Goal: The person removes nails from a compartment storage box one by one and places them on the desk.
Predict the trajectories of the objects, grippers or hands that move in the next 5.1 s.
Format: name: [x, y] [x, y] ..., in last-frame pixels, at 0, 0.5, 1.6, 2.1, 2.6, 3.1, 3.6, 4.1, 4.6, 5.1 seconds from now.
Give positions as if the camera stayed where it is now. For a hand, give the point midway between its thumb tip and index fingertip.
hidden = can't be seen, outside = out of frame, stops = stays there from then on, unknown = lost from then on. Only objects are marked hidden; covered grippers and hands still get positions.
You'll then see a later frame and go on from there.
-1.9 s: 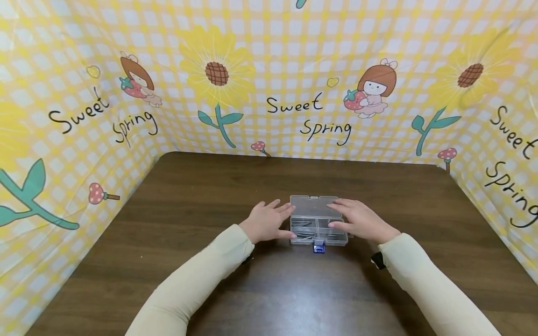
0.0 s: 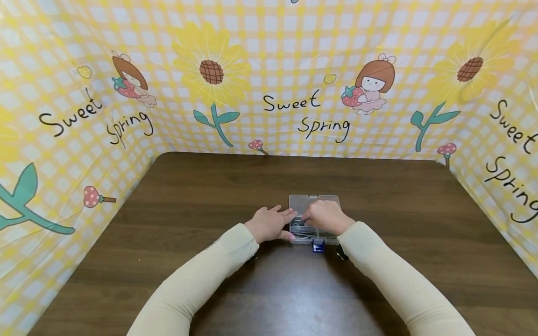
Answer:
thin metal nail: hidden hidden hidden hidden hidden hidden [343, 211] [359, 212] stops
right hand: [295, 222] [297, 223] [298, 223] [299, 222] [301, 221] [312, 217] [340, 212] [355, 213] stops

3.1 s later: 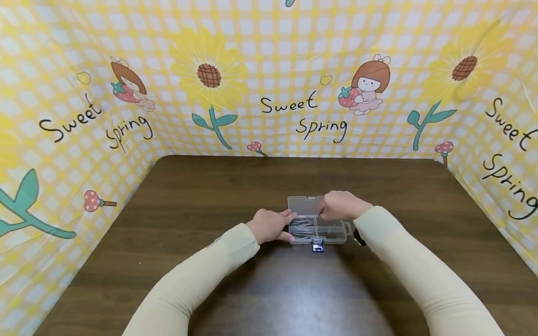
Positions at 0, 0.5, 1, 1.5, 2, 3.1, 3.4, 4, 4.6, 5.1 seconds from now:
thin metal nail: hidden [341, 211] [357, 211] stops
right hand: [311, 217] [339, 212] [354, 213] [356, 213] [355, 214] [348, 211] [337, 208] [310, 217] [292, 222] [289, 224]

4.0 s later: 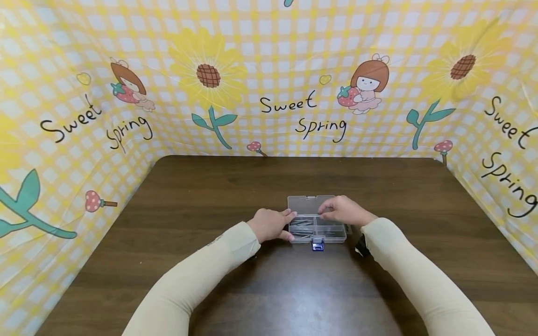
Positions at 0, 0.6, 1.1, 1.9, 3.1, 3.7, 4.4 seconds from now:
thin metal nail: hidden hidden hidden hidden hidden [332, 214] [357, 215]
right hand: [309, 216] [292, 221] [288, 223] [294, 225] [303, 218] [325, 215] [352, 216]

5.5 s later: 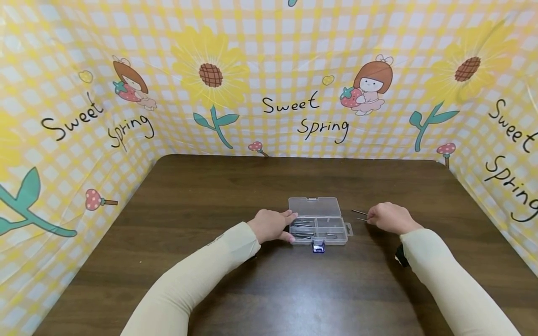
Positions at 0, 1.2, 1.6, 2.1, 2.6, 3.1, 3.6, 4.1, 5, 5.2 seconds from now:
right hand: [357, 221] [355, 217] [356, 219] [349, 214] [334, 211] [314, 211] [297, 218] [295, 223] stops

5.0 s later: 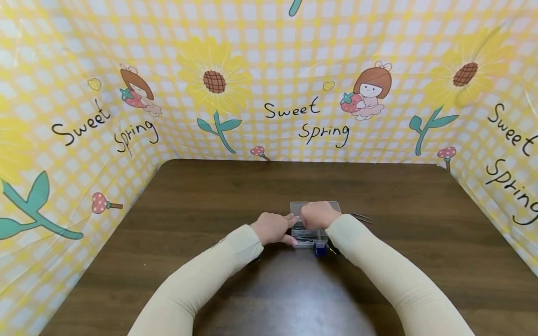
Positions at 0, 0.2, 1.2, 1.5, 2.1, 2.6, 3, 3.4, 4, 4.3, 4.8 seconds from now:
right hand: [299, 225] [299, 225] [298, 225] [298, 226] [299, 224] [305, 224] [319, 223] [326, 223] [337, 224] [342, 226] [352, 228]

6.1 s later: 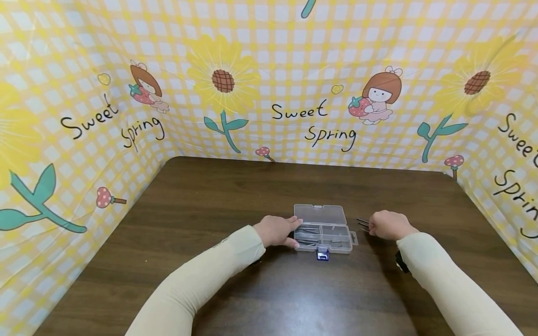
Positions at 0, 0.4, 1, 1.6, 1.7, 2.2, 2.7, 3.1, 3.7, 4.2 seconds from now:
right hand: [362, 233] [363, 230] [363, 230] [357, 223] [354, 221] [340, 216] [325, 220] [309, 222] [301, 228] [304, 233]

